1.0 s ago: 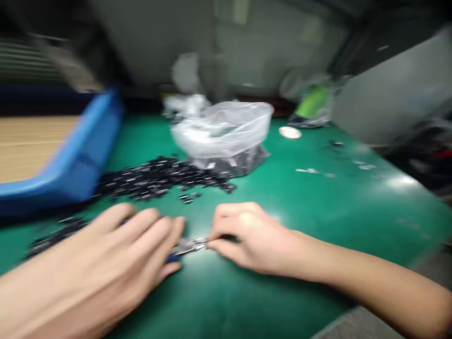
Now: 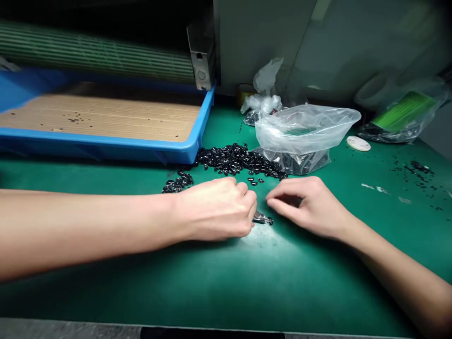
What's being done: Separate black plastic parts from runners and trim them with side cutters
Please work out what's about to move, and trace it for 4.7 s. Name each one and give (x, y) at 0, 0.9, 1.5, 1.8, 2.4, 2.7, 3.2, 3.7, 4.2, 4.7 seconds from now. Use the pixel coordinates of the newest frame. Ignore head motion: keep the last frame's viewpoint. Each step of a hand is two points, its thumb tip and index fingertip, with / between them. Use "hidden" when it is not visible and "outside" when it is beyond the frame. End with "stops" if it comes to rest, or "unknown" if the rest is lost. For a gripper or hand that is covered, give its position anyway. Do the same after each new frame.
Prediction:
blue-handled side cutters: (256, 218) (222, 231) (237, 230) (239, 228) (241, 227) (235, 229) (6, 266) outside outside (44, 277)
small black plastic part: (271, 222) (254, 228) (256, 231) (256, 231) (254, 230) (91, 240) stops
small black plastic part: hidden hidden hidden hidden (278, 208) (245, 212) (175, 219) (92, 228) stops
left hand: (251, 220)/(239, 211) (222, 239)/(213, 221) (236, 239)/(226, 224) (231, 238)/(226, 221) (231, 231)/(226, 219) (233, 241)/(225, 221) (29, 276)/(46, 236) outside outside (48, 293)/(59, 253)
right hand: (271, 206)/(268, 209) (262, 226)/(255, 228) (263, 233)/(258, 239) (263, 233)/(260, 240) (287, 207)/(282, 203) (277, 216)/(271, 219) (188, 260)/(188, 268) (130, 227)/(145, 214) (195, 186)/(189, 179) (172, 216)/(160, 205)

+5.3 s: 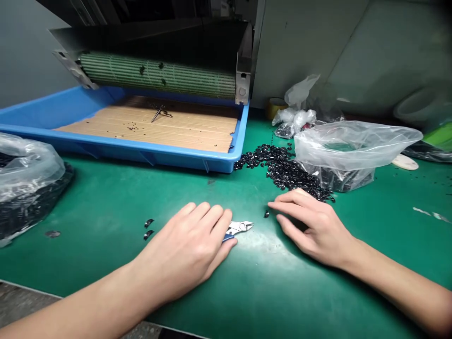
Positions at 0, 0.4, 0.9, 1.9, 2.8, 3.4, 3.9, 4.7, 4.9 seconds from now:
blue-handled side cutters: (232, 230) (249, 219) (251, 216) (143, 195) (225, 237) (248, 227) (253, 225) (255, 226) (243, 239)
small black plastic part: (267, 214) (267, 215) (267, 215) hidden (154, 217) stops
left hand: (233, 239)/(230, 220) (249, 229)/(243, 211) (252, 224)/(243, 209) (139, 211)/(142, 195) (223, 251)/(217, 232) (245, 236)/(241, 219) (251, 235)/(245, 218) (247, 234)/(242, 217) (240, 249)/(235, 230)
right hand: (281, 219)/(267, 208) (274, 220)/(264, 218) (273, 219)/(265, 216) (204, 235)/(200, 231) (268, 229)/(260, 233) (278, 230)/(269, 231) (277, 229)/(273, 230) (294, 203)/(291, 205) (297, 252)/(298, 256)

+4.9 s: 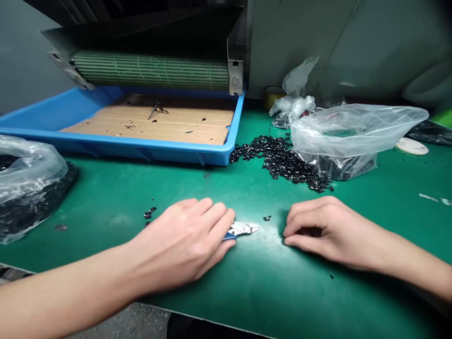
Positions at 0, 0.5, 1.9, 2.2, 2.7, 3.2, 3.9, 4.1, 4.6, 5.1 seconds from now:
blue-handled side cutters: (236, 230) (248, 241) (216, 231) (157, 215) hidden hidden (235, 218) (233, 223) (237, 222) (227, 234)
small black plastic part: hidden (274, 238) hidden (198, 233) hidden hidden hidden hidden hidden hidden
small black plastic part: hidden hidden hidden hidden hidden hidden (256, 223) (256, 223) (256, 225) (254, 233)
left hand: (232, 239)/(229, 221) (244, 253)/(242, 230) (219, 254)/(205, 244) (153, 233)/(157, 207) unknown
right hand: (290, 241)/(291, 246) (280, 241)/(279, 243) unknown

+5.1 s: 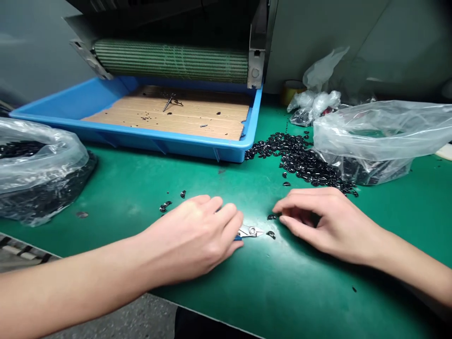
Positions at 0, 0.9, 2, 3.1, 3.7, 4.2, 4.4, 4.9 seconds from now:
blue-handled side cutters: (243, 233) (249, 220) (256, 218) (261, 203) (269, 202) (254, 191) (256, 189) (253, 186)
small black plastic part: hidden hidden hidden (284, 173) (286, 172) (278, 189) stops
left hand: (242, 243)/(231, 227) (247, 231)/(241, 211) (251, 227)/(240, 215) (262, 212)/(256, 194) (261, 208)/(253, 198) (254, 199)/(246, 187) (256, 196)/(250, 183) (254, 195)/(250, 180)
right hand: (285, 221)/(272, 221) (280, 222)/(274, 226) (292, 185)/(287, 186) (284, 207)/(276, 205) (289, 180)/(283, 179) (284, 194)/(279, 193) (285, 193)/(284, 198) (283, 191)/(278, 194)

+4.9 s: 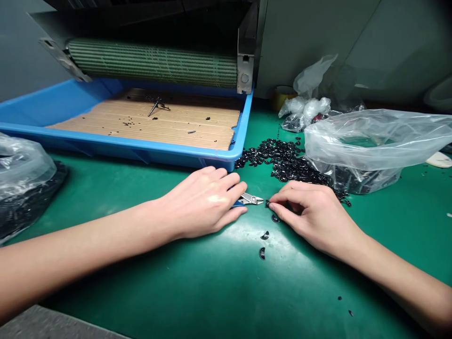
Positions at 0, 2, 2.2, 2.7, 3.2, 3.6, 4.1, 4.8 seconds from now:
blue-handled side cutters: (244, 200) (82, 310) (175, 279) (237, 239) (255, 215) (257, 215) (244, 213) (248, 225)
small black plastic part: hidden hidden hidden hidden (284, 213) (274, 215) (267, 211) (272, 213)
left hand: (245, 210)/(241, 192) (86, 331)/(96, 297) (174, 306)/(179, 266) (238, 253)/(230, 236) (255, 228)/(242, 213) (256, 225)/(243, 211) (246, 225)/(236, 203) (247, 238)/(242, 214)
right hand: (276, 205)/(271, 209) (291, 198)/(284, 189) (310, 194)/(305, 194) (310, 192)/(304, 193) (294, 218)/(285, 218) (286, 220)/(276, 219) (295, 232)/(280, 232) (286, 232)/(281, 230)

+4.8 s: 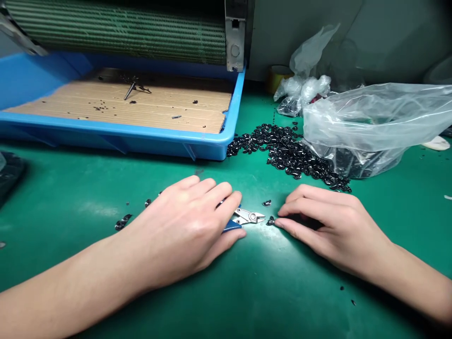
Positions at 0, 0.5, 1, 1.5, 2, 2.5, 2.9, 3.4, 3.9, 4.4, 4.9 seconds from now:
blue-handled side cutters: (242, 218) (247, 221) (252, 221) (235, 209) (242, 208) (250, 208) (233, 200) (247, 186) (251, 187) (259, 190) (260, 193)
small black plastic part: (267, 202) (267, 202) (267, 202) (265, 209) stops
small black plastic part: hidden hidden hidden hidden hidden hidden hidden (285, 174) (278, 192) (279, 193) (279, 197)
left hand: (241, 232)/(236, 206) (249, 235)/(242, 207) (244, 227)/(234, 208) (236, 225)/(223, 203) (244, 219)/(238, 195) (243, 215)/(229, 199) (232, 213)/(222, 195) (250, 197)/(236, 180) (256, 200)/(248, 178) (260, 201)/(252, 179) (259, 202)/(244, 187)
right hand: (284, 223)/(278, 221) (282, 229)/(274, 232) (283, 226)/(277, 234) (276, 214)/(265, 219) (275, 213)/(269, 217) (276, 214)/(268, 223) (294, 174)/(289, 177) (291, 175)/(287, 176) (289, 192)/(281, 193) (289, 195)/(280, 199) (291, 176)/(285, 179)

